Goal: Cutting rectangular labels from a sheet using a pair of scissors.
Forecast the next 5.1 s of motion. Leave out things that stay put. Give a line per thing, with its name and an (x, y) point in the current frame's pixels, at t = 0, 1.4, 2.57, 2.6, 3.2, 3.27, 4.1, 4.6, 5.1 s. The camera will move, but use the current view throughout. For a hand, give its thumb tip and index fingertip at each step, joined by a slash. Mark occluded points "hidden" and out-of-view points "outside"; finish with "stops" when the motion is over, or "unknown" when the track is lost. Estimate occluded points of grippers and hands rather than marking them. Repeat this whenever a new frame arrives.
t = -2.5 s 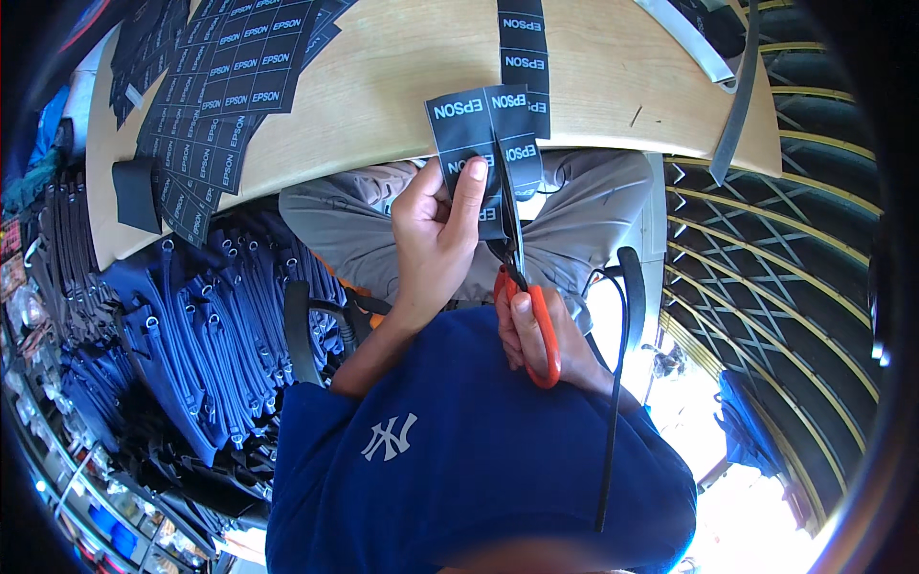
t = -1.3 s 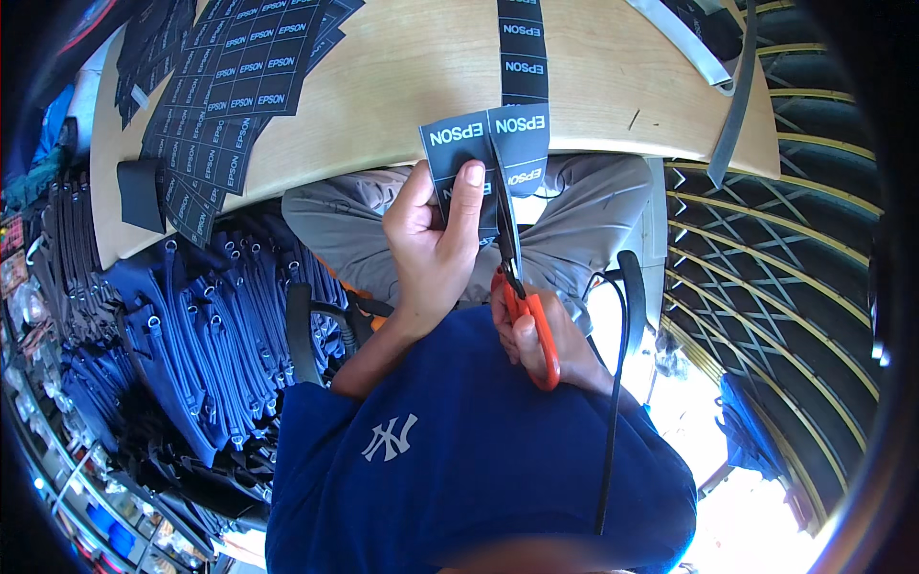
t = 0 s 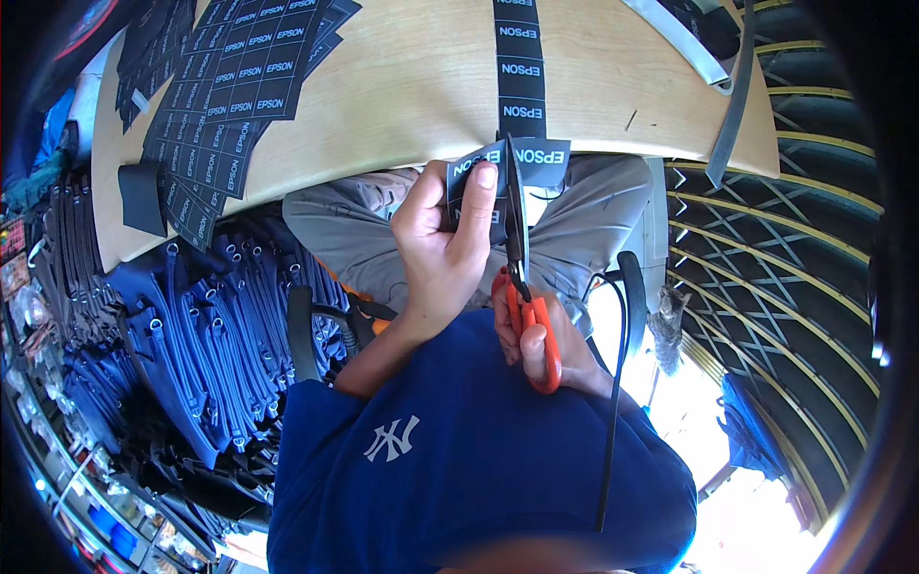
orange-handled scissors: (523, 291) (519, 75) (558, 195) (560, 197) (594, 194) (605, 195) (524, 178) (483, 152) (492, 99)
black EPSON label strip: (471, 187) (423, 48) outside stops
black EPSON label strip: (541, 164) (474, 65) outside outside (478, 4) stops
black EPSON label sheet: (263, 60) (263, 60) (263, 60) (263, 60) (263, 60) (263, 60) (314, 39) (390, 135) (394, 113)
left hand: (482, 170)/(486, 183) outside (504, 43)/outside (501, 57)/outside (432, 77)/(419, 22) (358, 50)/(317, 15) (298, 92)/(291, 73) (372, 195)/(357, 162) (383, 207)/(388, 203)
right hand: (530, 333)/(510, 329) (515, 71)/(499, 153) (520, 232)/(537, 220) (527, 232)/(544, 219) (549, 226)/(568, 198) (556, 228)/(572, 201) (499, 214)/(489, 203) (440, 185)/(453, 164) (487, 135)/(512, 122)

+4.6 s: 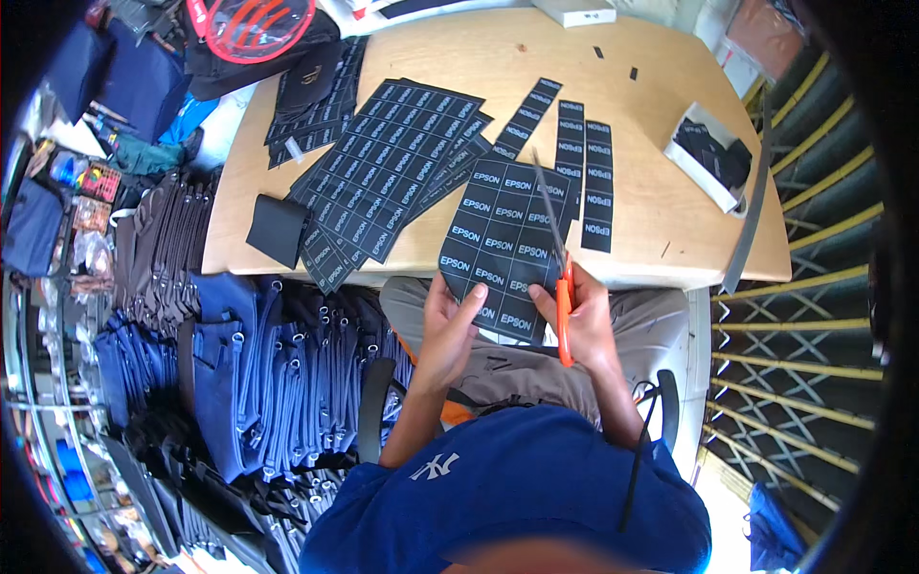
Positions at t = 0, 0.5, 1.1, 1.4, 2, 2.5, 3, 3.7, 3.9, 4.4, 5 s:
orange-handled scissors: (563, 270) (572, 233) (570, 363) (558, 401) (549, 369) stops
black EPSON label sheet: (508, 247) (510, 233) (514, 218) (515, 225) (533, 241) (531, 240) (531, 240) (526, 237) (526, 239) (533, 244) (534, 247)
left hand: (484, 288)/(475, 263) (485, 301)/(488, 300) (498, 295)/(498, 295) (508, 296)/(508, 296) (516, 312)/(514, 311) (516, 312)/(514, 313) (517, 309)/(514, 312) (518, 302)/(514, 310) (507, 288)/(513, 295) (519, 297)/(520, 306) (519, 297)/(520, 307)
right hand: (531, 289)/(541, 277) (567, 259)/(584, 251) (545, 402)/(557, 375) (551, 434)/(547, 414) (546, 405)/(535, 393) (546, 400)/(532, 396) (542, 384)/(535, 403) (535, 389)/(539, 409) (533, 392)/(539, 411) (547, 392)/(540, 411) (546, 396)/(542, 412)

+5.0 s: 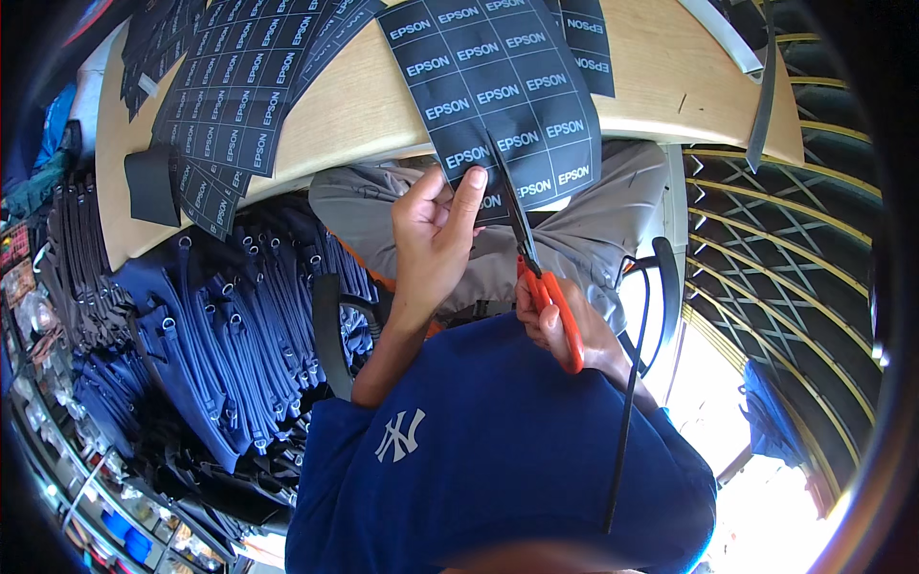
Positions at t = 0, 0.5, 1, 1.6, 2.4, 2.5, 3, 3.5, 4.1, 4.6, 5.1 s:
black EPSON label sheet: (495, 98) (497, 98) (493, 106) (495, 95) (499, 95) (498, 95) (497, 99) (505, 104) (505, 104) (503, 112) (508, 112)
left hand: (481, 173)/(485, 186) (479, 172)/(484, 184) (468, 159)/(478, 167) (476, 161)/(485, 165) (482, 162)/(490, 165) (482, 160)/(490, 166) (468, 147)/(480, 157) (476, 152)/(489, 163) (479, 153)/(492, 165) (468, 140)/(483, 158) (481, 153)/(493, 167)
right hand: (545, 314)/(535, 320) (523, 289)/(530, 316) (522, 294)/(534, 324) (530, 307)/(527, 316) (516, 289)/(528, 315) (516, 288)/(530, 317) (522, 290)/(536, 326) (523, 301)/(525, 316) (520, 286)/(531, 317) (525, 287)/(536, 324) (532, 304)/(527, 316)

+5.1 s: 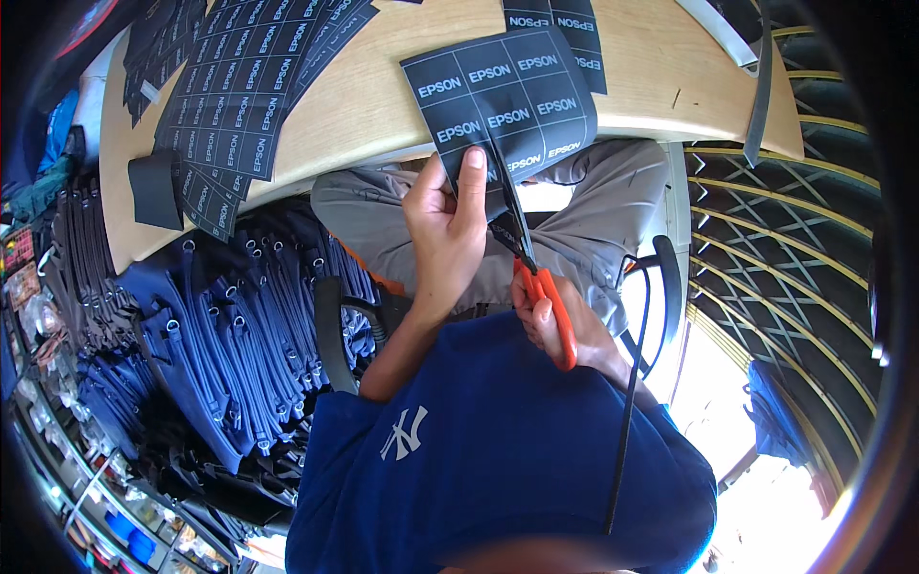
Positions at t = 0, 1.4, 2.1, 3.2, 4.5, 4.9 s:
orange-handled scissors: (530, 265) (527, 267) (528, 265) (533, 273) (530, 270) (528, 243)
black EPSON label sheet: (501, 112) (506, 118) (514, 122) (511, 131) (516, 130) (522, 109)
left hand: (476, 153)/(488, 166) (472, 152)/(484, 155) (489, 163)/(496, 169) (475, 147)/(481, 152) (466, 132)/(485, 127) (466, 108)/(481, 130)
right hand: (529, 303)/(526, 316) (517, 299)/(523, 314) (527, 278)/(527, 319) (540, 324)/(533, 317) (516, 316)/(524, 306) (524, 292)/(517, 281)

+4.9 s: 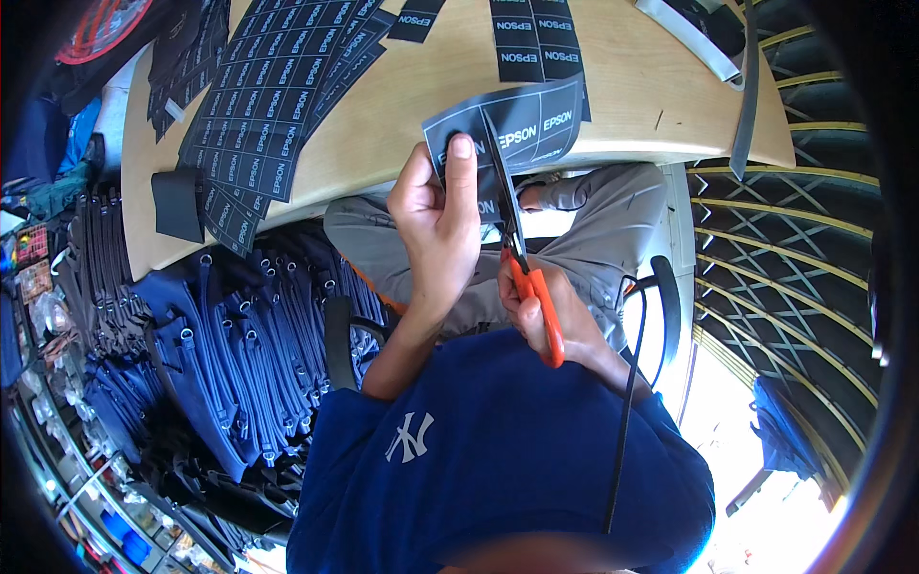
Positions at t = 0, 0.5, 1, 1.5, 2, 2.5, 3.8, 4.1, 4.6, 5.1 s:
orange-handled scissors: (520, 263) (521, 228) (518, 208) (517, 181) (515, 140) (494, 69) (660, 88) (637, 97) (640, 109) (559, 102)
black EPSON label sheet: (510, 141) (516, 114) (519, 102) (520, 89) (526, 73) (552, 42) (552, 42) (511, 50) (464, 24) (506, 84)
left hand: (459, 142)/(474, 161) (455, 92)/(471, 128) (461, 78)/(476, 108) (456, 47)/(475, 73) (460, 19)/(474, 44) outside outside (512, 76)/(441, 28) (427, 57)/(415, 49) (463, 128)/(443, 102)
right hand: (514, 306)/(512, 299) (513, 272)/(512, 279) (511, 229)/(511, 260) (504, 204)/(508, 242) (515, 146)/(505, 207) (495, 50)/(489, 142) (693, 106)/(616, 140) (655, 107)/(593, 137) (652, 127)/(596, 153) (502, 140)/(530, 145)

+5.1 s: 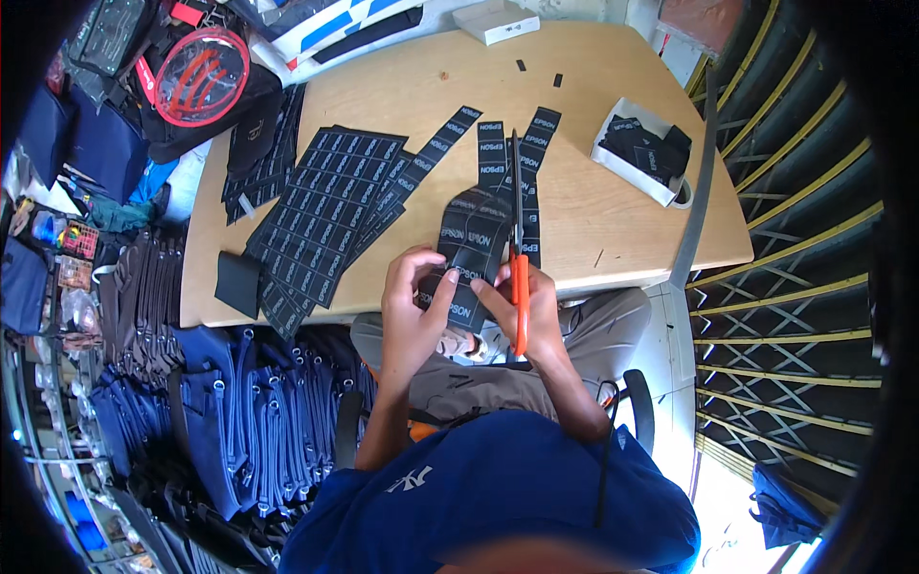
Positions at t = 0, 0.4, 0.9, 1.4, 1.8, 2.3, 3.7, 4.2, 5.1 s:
orange-handled scissors: (518, 255) (503, 242) (538, 378) (530, 402) (519, 389) stops
black EPSON label sheet: (470, 251) (444, 263) (453, 247) (462, 259) (466, 264) (465, 265) stops
left hand: (450, 276)/(438, 256) (441, 313)/(441, 295) (463, 310)/(464, 307) (474, 314)/(472, 314) (481, 325)/(477, 328) (483, 330)/(479, 333) (471, 312)/(478, 320) (472, 317)/(479, 323) (466, 306)/(474, 308)
right hand: (475, 285)/(497, 288) (472, 283)/(490, 277) (526, 427)/(528, 399) (520, 426)/(520, 422) (509, 407)/(504, 413) (511, 398)/(504, 415) (508, 413)/(516, 427) stops

